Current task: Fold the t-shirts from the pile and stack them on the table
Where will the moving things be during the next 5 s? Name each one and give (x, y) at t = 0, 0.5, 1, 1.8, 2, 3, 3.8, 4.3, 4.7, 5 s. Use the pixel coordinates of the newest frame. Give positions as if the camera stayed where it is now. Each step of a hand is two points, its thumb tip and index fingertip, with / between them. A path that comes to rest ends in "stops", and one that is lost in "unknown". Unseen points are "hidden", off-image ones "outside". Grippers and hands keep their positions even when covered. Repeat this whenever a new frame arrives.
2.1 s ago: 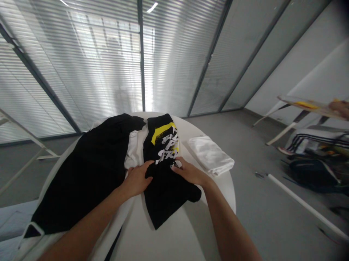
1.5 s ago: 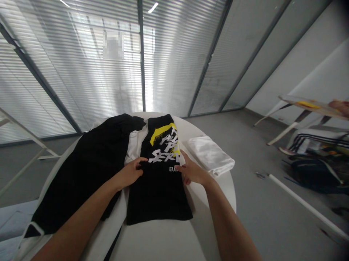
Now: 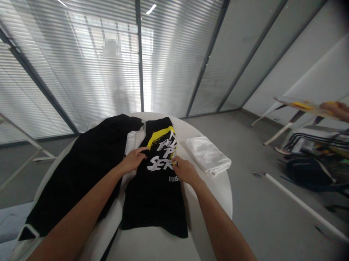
black t-shirt with white and yellow print: (158, 176) (158, 177) (157, 180) (157, 183) (157, 183) (162, 188) (161, 189) (161, 189) (162, 187) (162, 185)
left hand: (147, 156)/(150, 149) (147, 145)/(147, 144) (148, 155)/(150, 148) (143, 150)/(142, 144) (145, 149)/(144, 144) (151, 147)/(148, 151) (146, 150)/(148, 142) (143, 149)/(146, 142) (146, 150)/(150, 142) (148, 151)/(148, 143)
right hand: (176, 164)/(173, 161) (176, 164)/(174, 162) (176, 164)/(175, 164) (175, 165)/(175, 163) (178, 166)/(175, 167) (176, 162)/(178, 162) (175, 163)/(176, 160) (176, 163)/(176, 159) (171, 147)/(172, 142) (165, 143)/(168, 136)

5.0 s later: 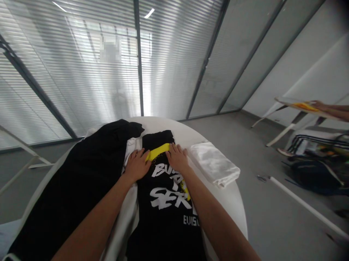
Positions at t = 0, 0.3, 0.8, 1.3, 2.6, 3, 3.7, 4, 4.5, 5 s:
left hand: (149, 160)/(149, 150) (148, 160)/(149, 151) (148, 148)/(148, 144) (153, 139)/(150, 140) (148, 144)/(144, 143) (147, 147)/(144, 147) (143, 146)/(143, 142) (141, 145)/(141, 143) (144, 145)/(142, 143) (144, 145)/(143, 143)
right hand: (167, 151)/(170, 142) (169, 154)/(172, 149) (170, 152)/(172, 143) (173, 145)/(173, 137) (176, 142)/(178, 129) (176, 145)/(173, 141) (172, 149)/(172, 140) (171, 148)/(167, 141) (173, 148)/(169, 143) (174, 146)/(172, 141)

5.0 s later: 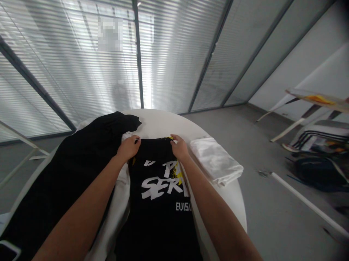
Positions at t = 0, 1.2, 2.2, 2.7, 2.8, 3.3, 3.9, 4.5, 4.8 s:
left hand: (140, 140)/(140, 138) (145, 142)/(145, 138) (142, 143)/(141, 142) (143, 140)/(140, 133) (143, 139)/(140, 133) (142, 136)/(139, 131) (138, 144)/(139, 139) (136, 149)/(143, 149) (141, 141)/(142, 143)
right hand: (172, 141)/(170, 135) (163, 144)/(167, 136) (171, 141)/(170, 140) (173, 136)/(173, 134) (173, 134)/(173, 134) (177, 130)/(178, 130) (178, 136)/(177, 137) (180, 149)/(174, 150) (175, 145)/(171, 145)

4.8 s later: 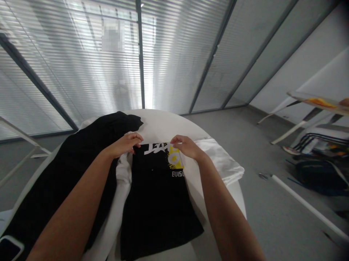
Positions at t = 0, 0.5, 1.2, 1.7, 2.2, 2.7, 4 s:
black t-shirt with white and yellow print: (159, 197) (158, 197) (159, 198) (159, 198) (157, 168) (156, 162) (157, 168)
left hand: (142, 141)/(143, 142) (155, 149)/(154, 142) (153, 147)/(150, 141) (145, 151)/(146, 147) (141, 134)/(140, 127) (138, 139)/(133, 128) (147, 141)/(147, 140)
right hand: (176, 146)/(172, 145) (158, 148)/(156, 140) (162, 146)/(162, 140) (171, 146)/(174, 140) (177, 135)/(181, 126) (169, 151)/(167, 149) unknown

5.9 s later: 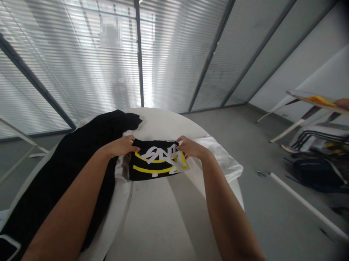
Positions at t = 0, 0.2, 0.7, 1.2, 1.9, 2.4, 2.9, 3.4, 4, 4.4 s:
black t-shirt with white and yellow print: (158, 159) (158, 159) (156, 161) (156, 160) (157, 170) (163, 183) (163, 180) (153, 167) (158, 168) (187, 138)
left hand: (142, 149)/(139, 145) (137, 144)/(134, 139) (155, 153)/(152, 144) (153, 154)/(149, 144) (146, 170)/(142, 156) (146, 168)/(137, 163) (142, 165)/(137, 162) (131, 157)/(126, 158) (126, 158)/(128, 155) (129, 160)/(132, 159)
right hand: (177, 149)/(175, 143) (179, 146)/(177, 144) (156, 148)/(157, 141) (158, 149)/(164, 142) (169, 167)/(174, 158) (173, 167)/(180, 171) (180, 166)/(179, 167) (169, 175)/(165, 163) (172, 170)/(172, 160) (206, 132)/(202, 124)

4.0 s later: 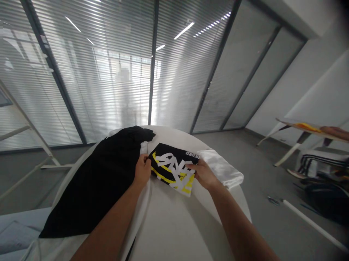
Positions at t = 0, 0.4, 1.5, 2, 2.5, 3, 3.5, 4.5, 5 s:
black t-shirt with white and yellow print: (173, 168) (196, 142) (215, 163) (216, 163) stops
plain black t-shirt: (99, 183) (99, 183) (99, 183) (99, 183) (99, 183) (99, 183) (99, 183) (99, 183) (108, 181)
left hand: (148, 159)/(150, 157) (149, 162)/(152, 161) (150, 163)/(153, 162) (150, 163)/(153, 163) (151, 162)/(154, 164) (151, 162)/(154, 162) (148, 162)/(151, 161) (151, 165)/(154, 165) (117, 148)/(111, 144)
right hand: (186, 166)/(185, 161) (208, 136)/(206, 132) (237, 166)/(243, 158) (203, 167)/(203, 157) (171, 170)/(169, 167) (172, 172)/(168, 168) stops

